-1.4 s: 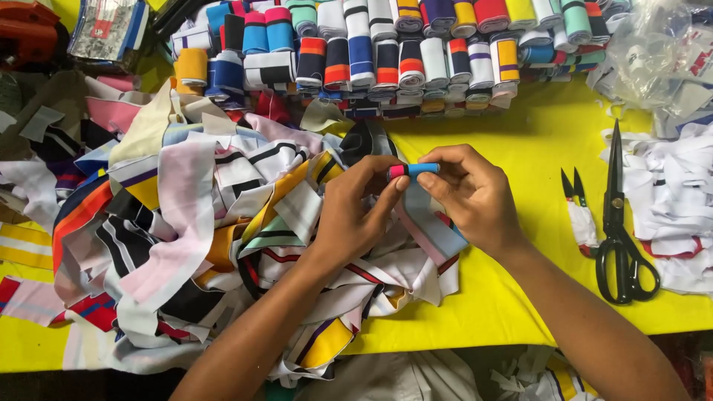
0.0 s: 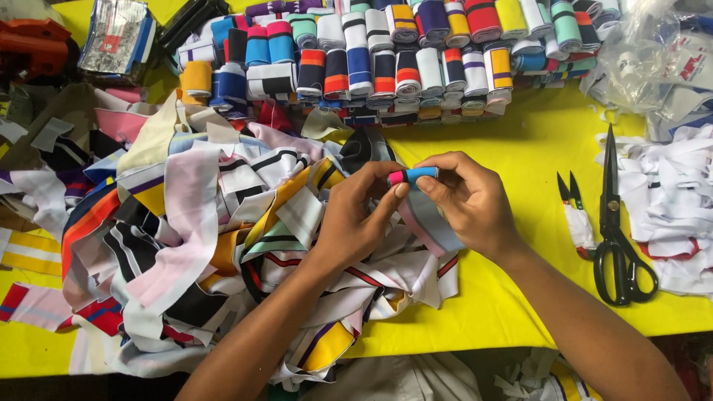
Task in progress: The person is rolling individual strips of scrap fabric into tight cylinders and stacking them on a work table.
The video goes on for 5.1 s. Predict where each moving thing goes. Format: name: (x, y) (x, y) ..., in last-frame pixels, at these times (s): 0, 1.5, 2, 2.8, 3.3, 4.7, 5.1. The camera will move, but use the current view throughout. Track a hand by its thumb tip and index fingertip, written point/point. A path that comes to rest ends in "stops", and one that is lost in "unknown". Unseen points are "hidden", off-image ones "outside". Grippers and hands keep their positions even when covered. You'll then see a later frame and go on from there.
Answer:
left hand: (404, 188)/(406, 166) (398, 186)/(402, 163) (388, 185)/(410, 164) (401, 185)/(403, 166) (404, 186)/(405, 170) (400, 190)/(402, 163) (405, 191)/(406, 170)
right hand: (424, 182)/(420, 167) (425, 182)/(420, 166) (435, 192)/(428, 169) (425, 182)/(418, 172) stops

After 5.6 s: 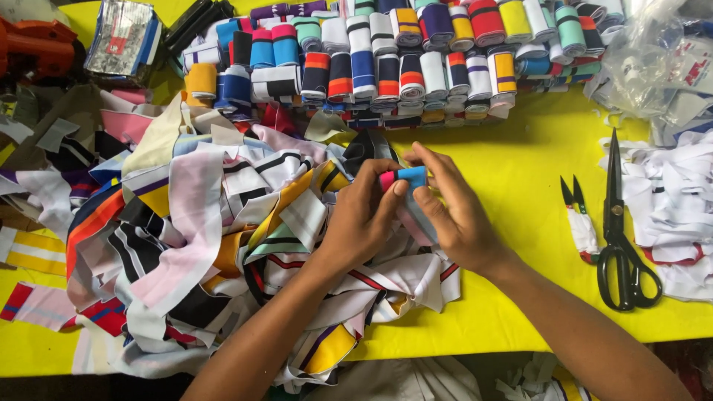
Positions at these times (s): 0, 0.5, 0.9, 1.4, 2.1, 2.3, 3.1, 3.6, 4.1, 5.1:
left hand: (401, 187)/(403, 169) (402, 189)/(403, 171) (408, 192)/(398, 159) (401, 192)/(408, 169) (411, 195)/(405, 168) (413, 194)/(404, 175) (400, 188)/(401, 169) (406, 188)/(415, 161) (402, 188)/(408, 172) (401, 189)/(409, 166)
right hand: (419, 190)/(412, 147) (425, 184)/(418, 173) (429, 182)/(416, 170) (433, 181)/(424, 162) (425, 189)/(422, 160) (422, 193)/(415, 168) (424, 185)/(411, 162) (432, 184)/(427, 162) (436, 182)/(429, 163) (427, 187)/(424, 166)

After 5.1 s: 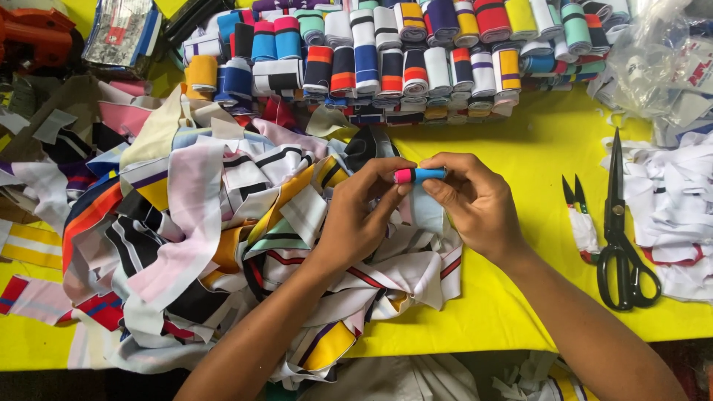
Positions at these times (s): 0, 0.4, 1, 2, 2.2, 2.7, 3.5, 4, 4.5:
left hand: (403, 186)/(412, 163) (387, 175)/(409, 155) (407, 184)/(403, 153) (386, 175)/(412, 164) (400, 181)/(416, 162) (409, 186)/(411, 162) (389, 181)/(406, 161) (405, 180)/(408, 155) (409, 185)/(409, 164)

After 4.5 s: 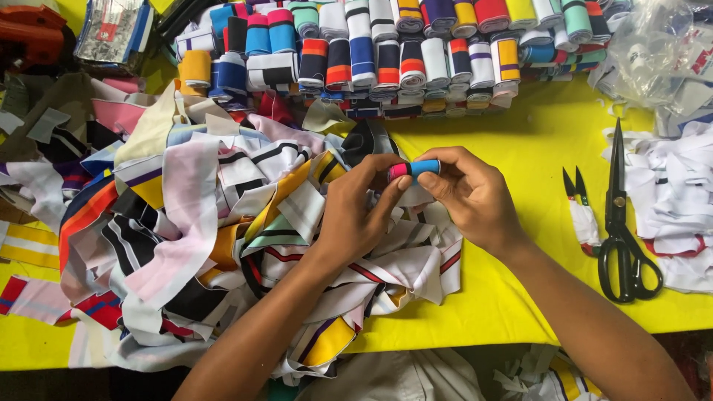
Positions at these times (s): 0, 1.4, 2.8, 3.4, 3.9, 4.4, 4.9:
blue fabric strip with pink and black stripes: (414, 169) (413, 171) (425, 151) (375, 57) (374, 58) (374, 58) (380, 61)
left hand: (406, 180)/(406, 158) (405, 178)/(407, 156) (411, 182)/(408, 168) (365, 126)/(371, 93) (370, 122)/(372, 79) (356, 117)/(352, 61) (362, 126)/(366, 87)
right hand: (428, 176)/(422, 155) (426, 179)/(425, 145) (438, 156)/(445, 149) (380, 49)/(377, 40) (376, 55)/(377, 47) (370, 82)/(371, 48) (396, 147)/(381, 138)

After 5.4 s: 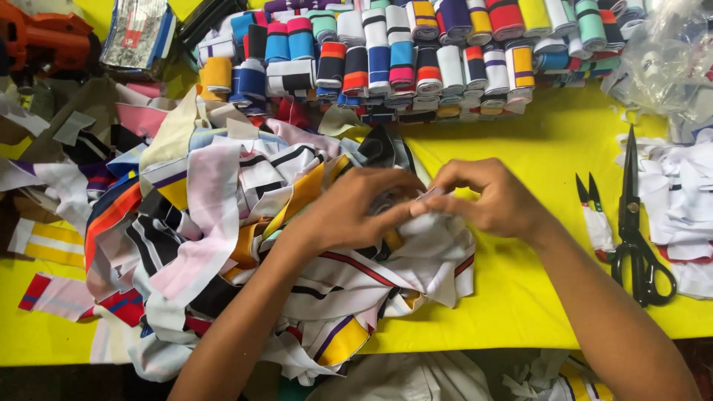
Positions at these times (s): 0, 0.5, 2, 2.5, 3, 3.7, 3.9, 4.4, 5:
white fabric strip with purple stripes: (423, 207) (503, 179) (436, 183) (432, 176) (432, 171) (434, 176) (436, 172) (440, 176) (436, 169)
left hand: (425, 211)/(428, 192) (437, 205)/(435, 211) (424, 175)/(418, 155) (403, 156)/(411, 163) (421, 166)/(429, 165) (423, 170)/(429, 169) (427, 173)/(428, 166) (422, 173)/(426, 163) (416, 171)/(426, 162)
right hand: (426, 205)/(431, 200) (565, 114)/(541, 140) (451, 205)/(456, 206) (448, 169)/(445, 172) (439, 179)/(451, 148) (439, 171)/(436, 168) (443, 171)/(440, 171) (440, 178)/(436, 178) (450, 171)/(444, 158)

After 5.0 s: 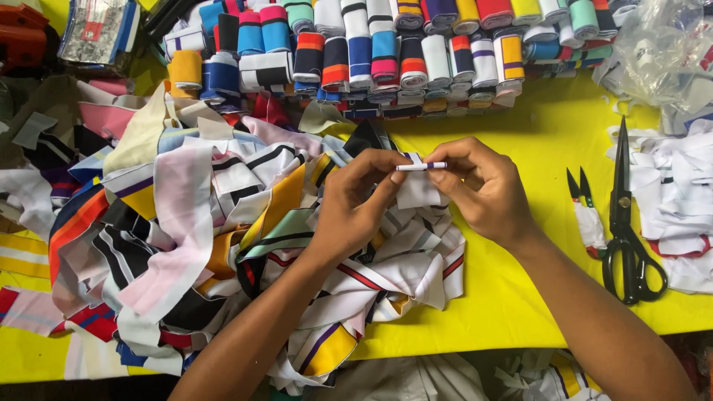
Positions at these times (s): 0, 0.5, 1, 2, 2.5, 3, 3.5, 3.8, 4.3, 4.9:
left hand: (400, 173)/(410, 164) (401, 174)/(411, 164) (412, 176)/(411, 155) (405, 175)/(410, 161) (405, 174)/(415, 164) (409, 175)/(411, 162) (402, 174)/(406, 162) (390, 170)/(407, 163) (395, 165)/(413, 160) (406, 170)/(399, 138)
right hand: (435, 171)/(429, 159) (442, 176)/(426, 167) (423, 179)/(424, 158) (428, 173)/(425, 157) (442, 175)/(427, 166) (431, 176)/(431, 157) (432, 171)/(427, 156) (438, 167)/(431, 155) (431, 174)/(429, 140) (427, 173)/(429, 138)

